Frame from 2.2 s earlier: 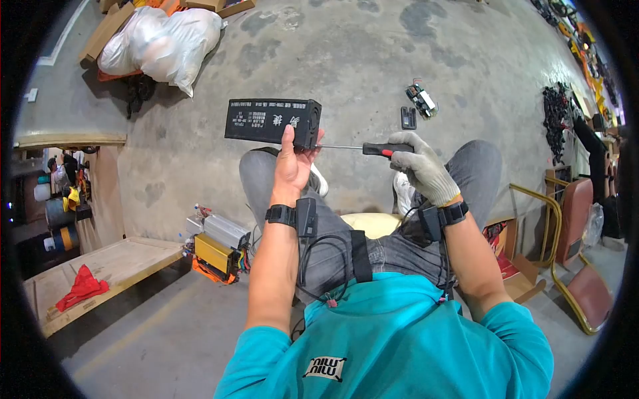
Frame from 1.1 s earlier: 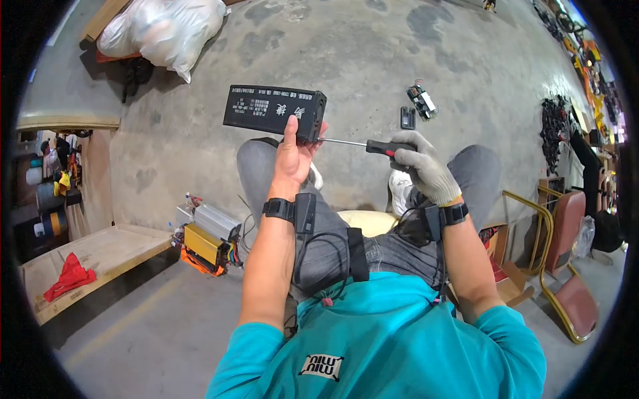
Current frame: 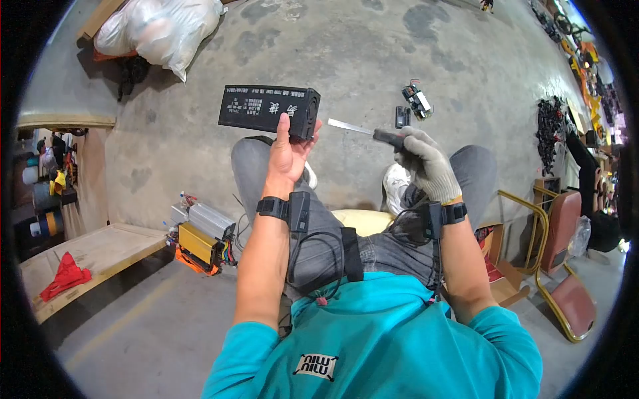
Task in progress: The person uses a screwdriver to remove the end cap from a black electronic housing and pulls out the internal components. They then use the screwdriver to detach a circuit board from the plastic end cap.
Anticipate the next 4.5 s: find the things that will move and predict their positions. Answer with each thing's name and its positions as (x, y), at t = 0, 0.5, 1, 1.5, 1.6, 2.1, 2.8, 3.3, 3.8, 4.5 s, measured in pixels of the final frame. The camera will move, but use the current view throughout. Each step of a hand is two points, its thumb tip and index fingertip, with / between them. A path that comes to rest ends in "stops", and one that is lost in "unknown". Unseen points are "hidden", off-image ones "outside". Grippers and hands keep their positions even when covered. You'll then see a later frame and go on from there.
black electronic housing with white lettering: (270, 110) (278, 106) stops
screwdriver with black and red handle: (378, 135) (350, 128) (343, 129) (341, 129) (341, 128) (336, 130) (348, 134) (338, 131) (342, 134) (337, 131)
left hand: (281, 114)/(307, 114) (285, 115)/(310, 114) (291, 116)/(314, 115) (289, 116)/(313, 115) (290, 115)/(314, 115) (293, 115)/(313, 115) stops
right hand: (410, 140)/(401, 131) (331, 135)/(336, 147) (328, 136)/(325, 148) (325, 138)/(326, 146) (324, 139)/(326, 147) (325, 137)/(328, 138) (330, 138)/(327, 145) (322, 140)/(323, 146) (326, 136)/(324, 144) (323, 140)/(322, 148)

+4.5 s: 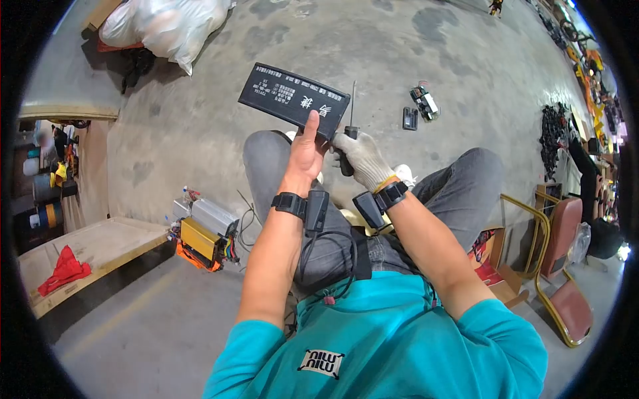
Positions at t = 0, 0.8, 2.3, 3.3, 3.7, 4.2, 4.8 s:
screwdriver with black and red handle: (351, 130) (357, 129) (356, 130) (352, 129) (357, 128) (393, 137) (397, 123)
right hand: (337, 137)/(336, 146) (341, 135)/(339, 143) (341, 133)/(339, 142) (338, 138)/(336, 145) (342, 137)/(345, 142) (378, 139)/(379, 145) (385, 123)/(386, 131)

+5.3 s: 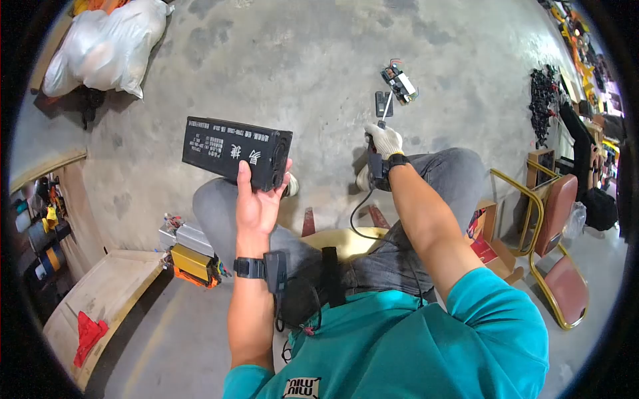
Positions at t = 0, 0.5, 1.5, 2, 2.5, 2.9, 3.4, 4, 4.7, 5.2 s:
black electronic housing with white lettering: (238, 152) (249, 161) (257, 137) (239, 152) (230, 160) (226, 161) stops
screwdriver with black and red handle: (381, 124) (345, 149) (324, 158) (329, 161) (370, 185) (347, 178) (341, 175) (339, 175) stops
left hand: (237, 162)/(268, 150) (241, 165)/(276, 158) (252, 175)/(273, 159) (249, 171)/(269, 158) (237, 166)/(261, 157) (236, 169)/(257, 158) (236, 168)/(255, 157) (237, 169)/(256, 157) (241, 170)/(258, 155) (243, 170)/(258, 158)
right hand: (366, 126)/(367, 135) (325, 156)/(325, 148) (302, 172)/(299, 161) (313, 180)/(318, 178) (373, 209)/(371, 178) (369, 197)/(364, 174) (367, 189)/(361, 171) (364, 187)/(357, 170) (373, 172)/(357, 182) (360, 183)/(354, 174)

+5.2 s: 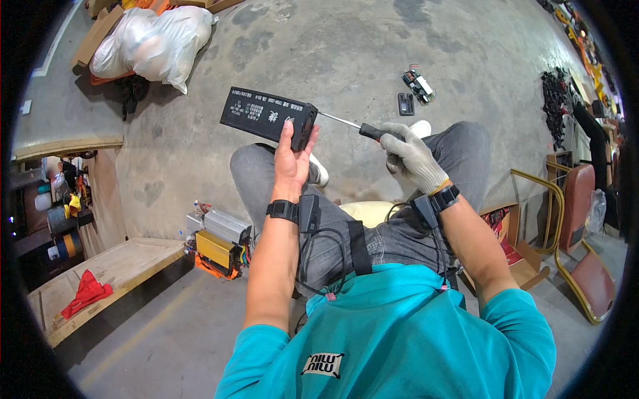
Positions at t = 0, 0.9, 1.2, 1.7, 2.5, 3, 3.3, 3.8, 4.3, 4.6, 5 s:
black electronic housing with white lettering: (269, 117) (269, 120) (268, 120) (269, 119) (270, 119) (269, 119) (269, 119) (269, 118) (281, 113) (281, 110) (288, 105)
left hand: (287, 122)/(299, 119) (289, 123)/(297, 120) (288, 123)/(297, 120) (288, 123)/(297, 120) (287, 123)/(298, 121) (287, 123)/(298, 121) (287, 122)/(299, 120) (286, 122)/(297, 119) (275, 122)/(300, 112) (270, 123)/(300, 111) (276, 122)/(307, 111)
right hand: (385, 135)/(380, 134) (393, 123)/(385, 126) (390, 126)/(383, 126) (395, 123)/(388, 121) (395, 126)/(388, 124) (390, 135)/(383, 131) (390, 127)/(384, 123) (398, 125)/(390, 125) (396, 128)/(387, 125) (395, 129)/(386, 128) (393, 128)/(385, 131)

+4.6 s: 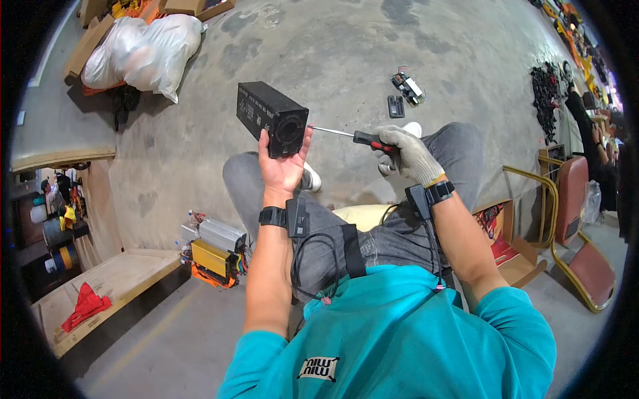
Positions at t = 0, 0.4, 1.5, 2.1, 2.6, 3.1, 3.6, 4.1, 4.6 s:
black electronic housing with white lettering: (272, 118) (278, 112) (322, 117) (333, 112) (309, 112) (251, 125) (259, 132) stops
screwdriver with black and red handle: (358, 137) (357, 138) (406, 107) (410, 100) (406, 99) (356, 128) (355, 127) stops
left hand: (260, 131)/(290, 119) (266, 130)/(297, 118) (318, 118)/(333, 120) (327, 111)/(342, 117) (303, 111)/(320, 112) (265, 130)/(278, 126) (271, 132)/(286, 128) (275, 134)/(285, 130) (278, 134)/(287, 129)
right hand: (385, 132)/(376, 132) (383, 132)/(375, 135) (432, 116)/(424, 116) (436, 111)/(425, 111) (432, 111)/(422, 108) (382, 134)/(374, 127) (379, 135)/(371, 127) (375, 134)/(367, 129) (380, 126)/(371, 135)

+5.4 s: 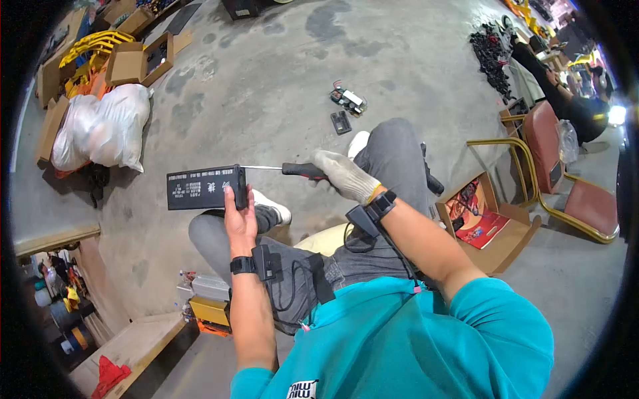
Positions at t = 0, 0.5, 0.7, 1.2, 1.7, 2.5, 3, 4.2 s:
black electronic housing with white lettering: (207, 189) (207, 190) (207, 188) (207, 189) (207, 188) (207, 188) (208, 188) (215, 174)
left hand: (226, 188)/(235, 182) (226, 188)/(234, 182) (227, 187)/(235, 183) (227, 188)/(235, 183) (227, 188)/(236, 183) (227, 187)/(235, 183) (223, 188)/(233, 181) (212, 191)/(240, 171)
right hand: (313, 159)/(310, 169) (313, 155)/(305, 159) (311, 157)/(305, 156) (312, 161)/(306, 163) (314, 151)/(306, 153) (313, 153)/(307, 151) (316, 159)/(309, 153) (320, 161)/(313, 157)

